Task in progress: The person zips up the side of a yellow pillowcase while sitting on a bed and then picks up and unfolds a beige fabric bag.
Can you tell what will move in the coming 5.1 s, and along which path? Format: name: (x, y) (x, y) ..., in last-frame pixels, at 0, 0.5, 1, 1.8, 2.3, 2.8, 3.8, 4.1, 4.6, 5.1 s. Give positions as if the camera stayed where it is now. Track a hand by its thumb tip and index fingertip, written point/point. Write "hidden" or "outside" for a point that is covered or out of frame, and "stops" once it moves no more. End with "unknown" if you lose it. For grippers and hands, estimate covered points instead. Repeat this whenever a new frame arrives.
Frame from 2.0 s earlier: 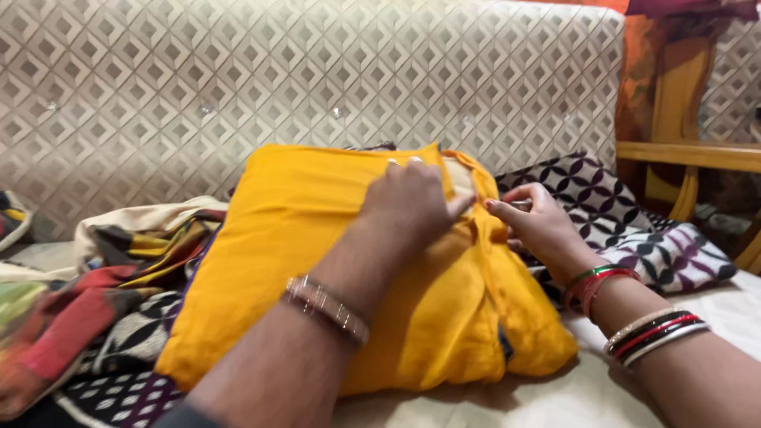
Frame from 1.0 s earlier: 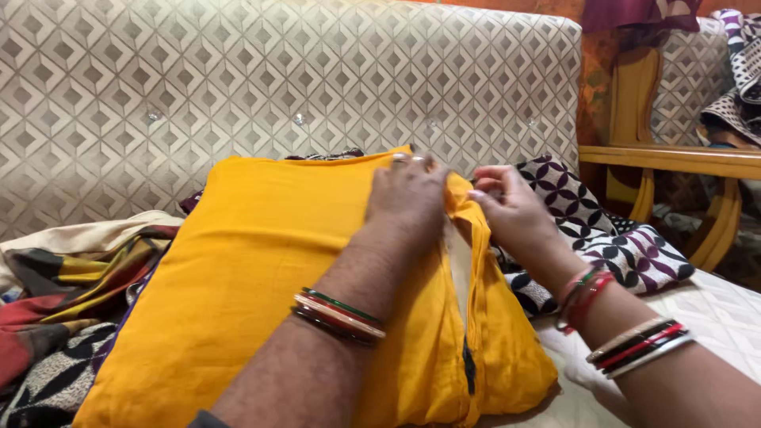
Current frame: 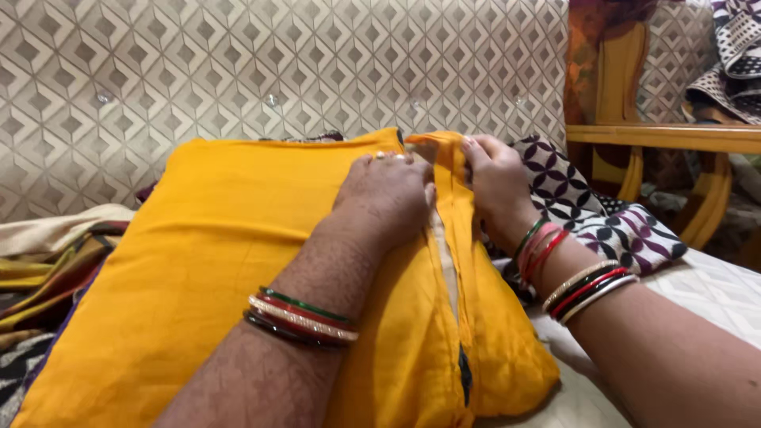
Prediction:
pillow in yellow pillowcase: (300, 291) (307, 293) (314, 290) (308, 283) (318, 284) (318, 284) (314, 283) (306, 280) (314, 292) (310, 285)
left hand: (430, 191)/(421, 183) (425, 182)/(422, 183) (416, 132)/(409, 129) (420, 191)/(413, 172) (426, 198)/(412, 190) (416, 183)/(397, 167) (425, 203)/(412, 199) (419, 197)/(413, 139) (420, 191)/(409, 146) (428, 195)/(420, 141)
right hand: (467, 144)/(453, 151) (437, 171)/(434, 138) (466, 152)/(448, 151) (442, 165)/(442, 165) (434, 167)/(416, 164) (421, 170)/(415, 157) (408, 147)/(398, 180) (432, 139)/(394, 168) (424, 134)/(395, 140) (431, 156)/(423, 125)

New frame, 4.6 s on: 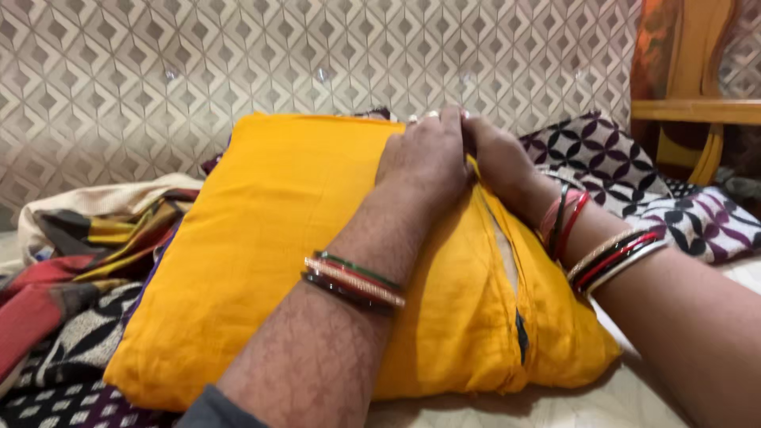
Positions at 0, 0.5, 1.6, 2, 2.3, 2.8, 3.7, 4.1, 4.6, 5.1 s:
left hand: (463, 164)/(453, 120) (471, 167)/(465, 114) (475, 167)/(470, 149) (480, 171)/(471, 147) (469, 152)/(465, 150) (470, 173)/(465, 151) (470, 188)/(460, 173) (483, 201)/(470, 199) (471, 254)/(481, 216) (491, 259)/(472, 226)
right hand: (467, 109)/(437, 115) (473, 131)/(466, 100) (457, 134)/(449, 126) (464, 139)/(447, 138) (477, 146)/(455, 159) (466, 143)/(477, 130) (473, 119)/(457, 118) (465, 161)/(451, 145) (517, 199)/(516, 207) (491, 206)/(480, 188)

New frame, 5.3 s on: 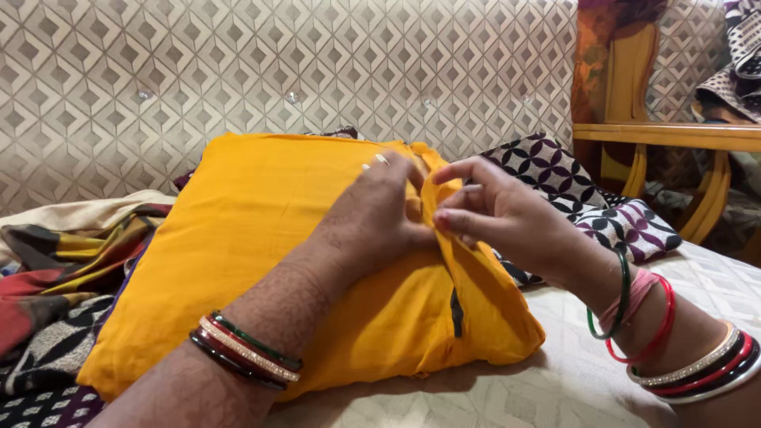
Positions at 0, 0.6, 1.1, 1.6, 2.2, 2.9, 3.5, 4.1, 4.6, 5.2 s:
pillow in yellow pillowcase: (315, 262) (324, 262) (336, 265) (316, 262) (312, 260) (317, 266) (313, 261) (319, 266) (323, 259) (323, 258)
left hand: (442, 240)/(418, 189) (422, 227)/(440, 213) (418, 258)/(423, 248) (404, 257)/(407, 254) (413, 255)/(420, 249) (430, 322)/(459, 249) (415, 305)/(413, 282) (419, 231)/(405, 253) (408, 192)/(414, 180) (412, 214)/(412, 180)
right hand: (444, 220)/(438, 191) (433, 281)/(463, 252) (456, 278)/(451, 280) (432, 308)/(449, 299) (448, 316)/(448, 300) (440, 311)/(447, 305) (457, 309)/(457, 315) (438, 339)/(426, 233) (429, 250)/(411, 216) (424, 205)/(438, 204)

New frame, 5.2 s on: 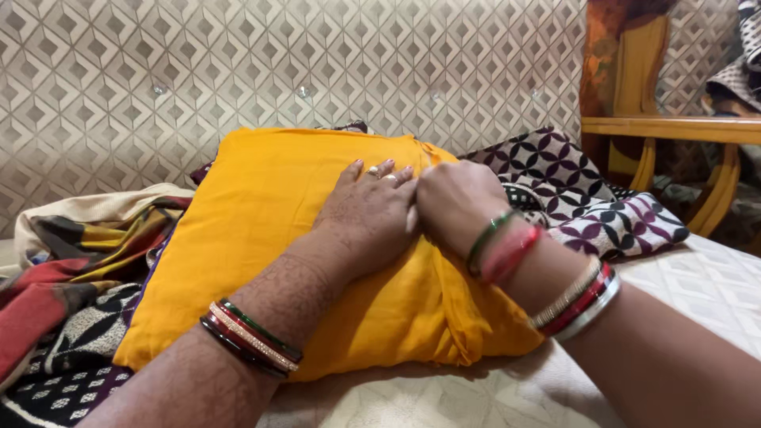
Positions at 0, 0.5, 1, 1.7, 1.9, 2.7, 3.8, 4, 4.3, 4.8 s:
pillow in yellow pillowcase: (327, 252) (326, 253) (329, 259) (317, 262) (321, 262) (318, 260) (326, 263) (327, 262) (330, 293) (332, 297)
left hand: (415, 209)/(416, 175) (422, 214)/(427, 195) (429, 206)/(415, 174) (404, 184)/(404, 167) (418, 177)/(411, 157) (413, 163)/(412, 154) (375, 164)/(350, 147) (374, 162)/(349, 152) (387, 178)/(361, 176) (434, 198)/(436, 189)
right hand: (428, 200)/(441, 199) (411, 168)/(405, 162) (412, 164)/(409, 164) (427, 178)/(436, 173) (434, 153)/(434, 154) (424, 152)/(414, 144) (435, 168)/(428, 161) (435, 169)/(429, 166) (460, 176)/(468, 181) (473, 158)/(465, 159)

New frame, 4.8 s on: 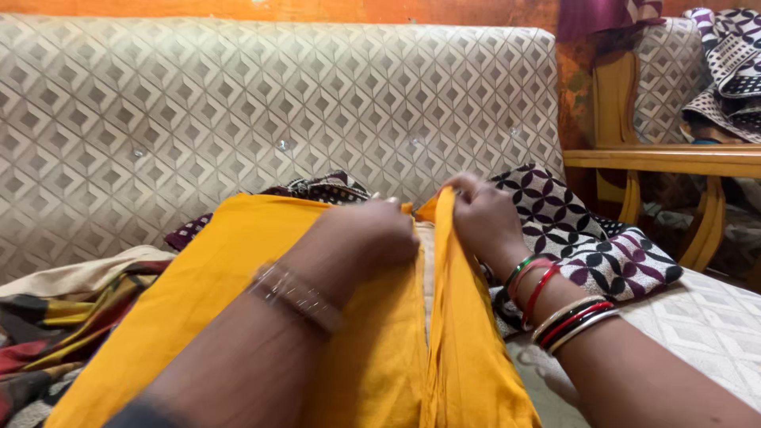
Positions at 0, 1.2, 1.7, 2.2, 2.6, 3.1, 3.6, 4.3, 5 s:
pillow in yellow pillowcase: (312, 347) (318, 333) (314, 330) (315, 325) (309, 328) (310, 323) (323, 318) stops
left hand: (414, 237)/(417, 225) (418, 171)/(390, 152) (402, 192)/(408, 162) (372, 251)/(384, 231) (409, 233)/(394, 214) (425, 232)/(427, 226) (437, 246)/(431, 245) (425, 233)/(419, 220) (428, 238)/(420, 224)
right hand: (452, 192)/(444, 193) (403, 217)/(401, 210) (418, 208)/(404, 182) (416, 191)/(415, 192) (412, 211)/(406, 198) (415, 196)/(408, 196) (417, 201)/(402, 197) (408, 212)/(396, 211) (419, 209)/(414, 185)

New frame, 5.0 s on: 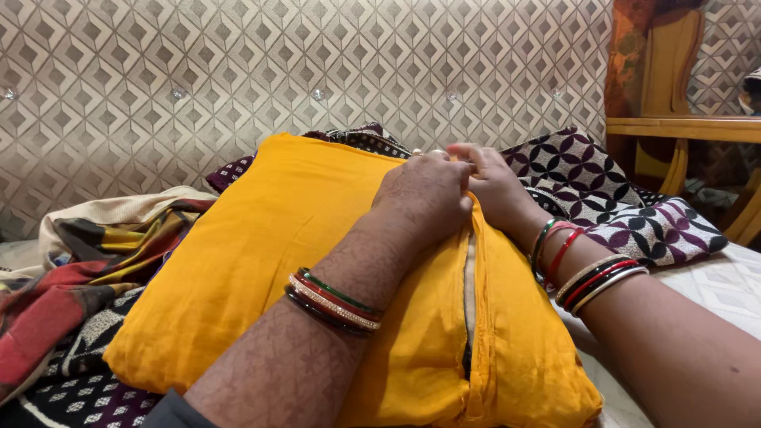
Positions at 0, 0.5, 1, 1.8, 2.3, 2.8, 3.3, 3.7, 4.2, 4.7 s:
left hand: (468, 201)/(460, 188) (472, 210)/(462, 189) (470, 195)/(463, 177) (488, 207)/(473, 199) (475, 194)/(469, 188) (468, 194)/(469, 188) (469, 176)/(464, 173) (461, 207)/(474, 202) (462, 224)/(486, 201) (468, 205)/(487, 214)
right hand: (455, 174)/(452, 150) (464, 178)/(454, 180) (475, 175)/(474, 173) (458, 203)/(452, 168) (457, 189)/(445, 184) (460, 183)/(448, 182) (462, 181)/(454, 180) (466, 183)/(453, 171) (466, 183)/(458, 177) (468, 172)/(450, 166)

